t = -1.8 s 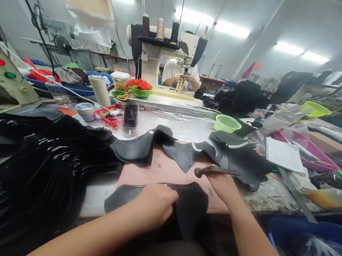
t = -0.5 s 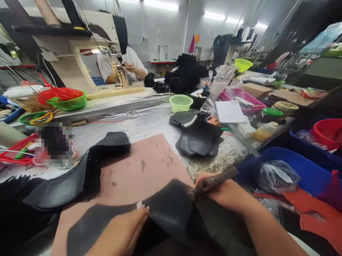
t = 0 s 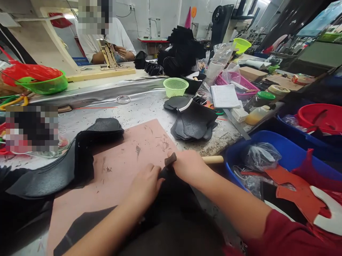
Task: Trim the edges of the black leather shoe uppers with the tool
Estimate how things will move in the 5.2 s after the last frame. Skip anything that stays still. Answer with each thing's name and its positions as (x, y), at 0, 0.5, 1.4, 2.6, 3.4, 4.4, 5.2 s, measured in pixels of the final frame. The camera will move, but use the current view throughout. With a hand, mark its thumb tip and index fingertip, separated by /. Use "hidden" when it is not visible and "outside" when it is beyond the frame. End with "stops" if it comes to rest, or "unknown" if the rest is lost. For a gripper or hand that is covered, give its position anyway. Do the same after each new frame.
hammer with wooden handle: (184, 160) (185, 157) (180, 169) (166, 186) (161, 192) (150, 199) (133, 205)
black leather shoe upper: (142, 213) (148, 214) (140, 220) (139, 224) (138, 230) (134, 232) (125, 241)
left hand: (160, 179)/(160, 176) (161, 175)/(166, 175) (154, 185)/(159, 187) (134, 208)/(143, 208) (126, 214)/(135, 216) (108, 227)/(122, 226) (85, 243)/(100, 240)
right hand: (174, 160)/(172, 163) (173, 159)/(170, 160) (172, 169)/(169, 171) (158, 189)/(154, 193) (152, 197)/(147, 199) (138, 207)/(133, 209) (118, 219)/(115, 220)

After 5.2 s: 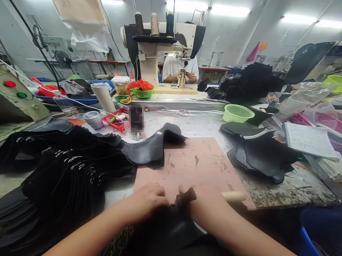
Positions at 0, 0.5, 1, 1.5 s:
hammer with wooden handle: (200, 197) (190, 194) (178, 191) (166, 188)
black leather shoe upper: (188, 223) (184, 229) (179, 231) (179, 231)
left hand: (158, 204)/(168, 209) (153, 199)/(160, 206) (147, 204)/(153, 205) (139, 213)/(147, 210)
right hand: (187, 201)/(182, 200) (180, 200)/(175, 200) (170, 196)/(167, 197) (159, 191)/(157, 189)

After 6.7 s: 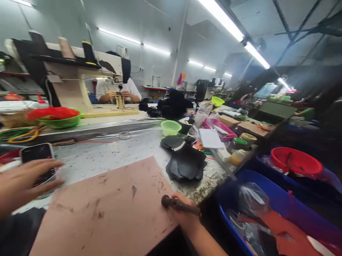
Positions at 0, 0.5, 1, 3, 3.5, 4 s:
hammer with wooden handle: (181, 206) (180, 203) (180, 201) (177, 197) (177, 197) (183, 199)
black leather shoe upper: (183, 155) (188, 153) (159, 132) hidden (142, 187) (135, 206)
left hand: (86, 177)/(87, 168) (193, 149)/(188, 142) (147, 127)/(145, 127) unknown

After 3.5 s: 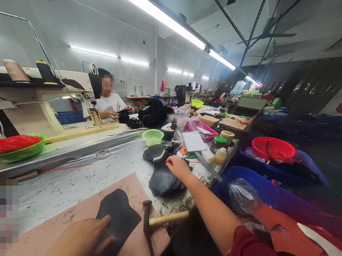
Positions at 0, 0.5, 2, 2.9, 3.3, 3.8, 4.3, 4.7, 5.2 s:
hammer with wooden handle: (158, 221) (165, 223) (167, 219) (163, 230) (159, 237) (151, 253) outside outside outside
black leather shoe upper: (110, 224) (106, 249) outside outside outside outside outside outside outside
left hand: (108, 234)/(107, 231) outside (139, 253)/(145, 252) outside outside outside outside outside outside
right hand: (167, 164)/(166, 165) (165, 228)/(159, 224) (157, 220)/(156, 224) (155, 231)/(154, 236) (147, 245)/(147, 250) outside outside outside outside

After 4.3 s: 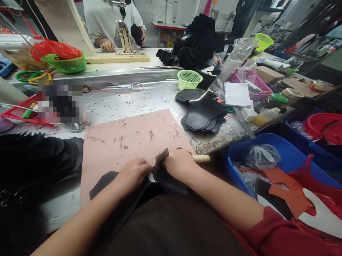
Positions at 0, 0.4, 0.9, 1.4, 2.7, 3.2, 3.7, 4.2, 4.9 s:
hammer with wooden handle: (174, 158) (171, 160) (167, 160) (159, 164) (127, 170) (118, 168) (164, 138) (208, 141) (208, 139)
black leather shoe upper: (150, 180) (147, 180) (146, 181) (144, 189) (127, 200) (127, 202) (133, 193) (114, 122) (121, 121)
black leather shoe upper: (201, 107) (201, 107) (201, 107) (201, 107) (201, 107) (201, 107) (201, 107) (201, 107) (194, 105)
left hand: (147, 168)/(152, 172) (143, 171)/(148, 175) (136, 174)/(142, 177) (125, 178)/(134, 182) (90, 201)/(105, 194) (89, 207)/(102, 198) (150, 191)/(157, 181) (129, 113)/(130, 115) (197, 90)/(193, 91)
right hand: (166, 160)/(164, 163) (162, 161)/(160, 162) (155, 162)/(153, 163) (150, 170)/(146, 171) (117, 177)/(116, 179) (104, 178)/(106, 178) (161, 143)/(159, 145) (205, 141)/(201, 142) (205, 139)/(200, 138)

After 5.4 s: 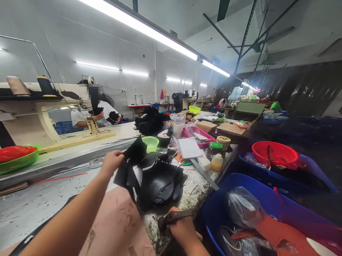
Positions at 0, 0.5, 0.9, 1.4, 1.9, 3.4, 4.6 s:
hammer with wooden handle: (180, 222) (183, 226) (148, 247) (156, 244) (154, 244) (147, 231) outside
black leather shoe upper: (128, 165) (120, 239) outside outside outside outside outside
black leather shoe upper: (150, 174) (124, 189) stops

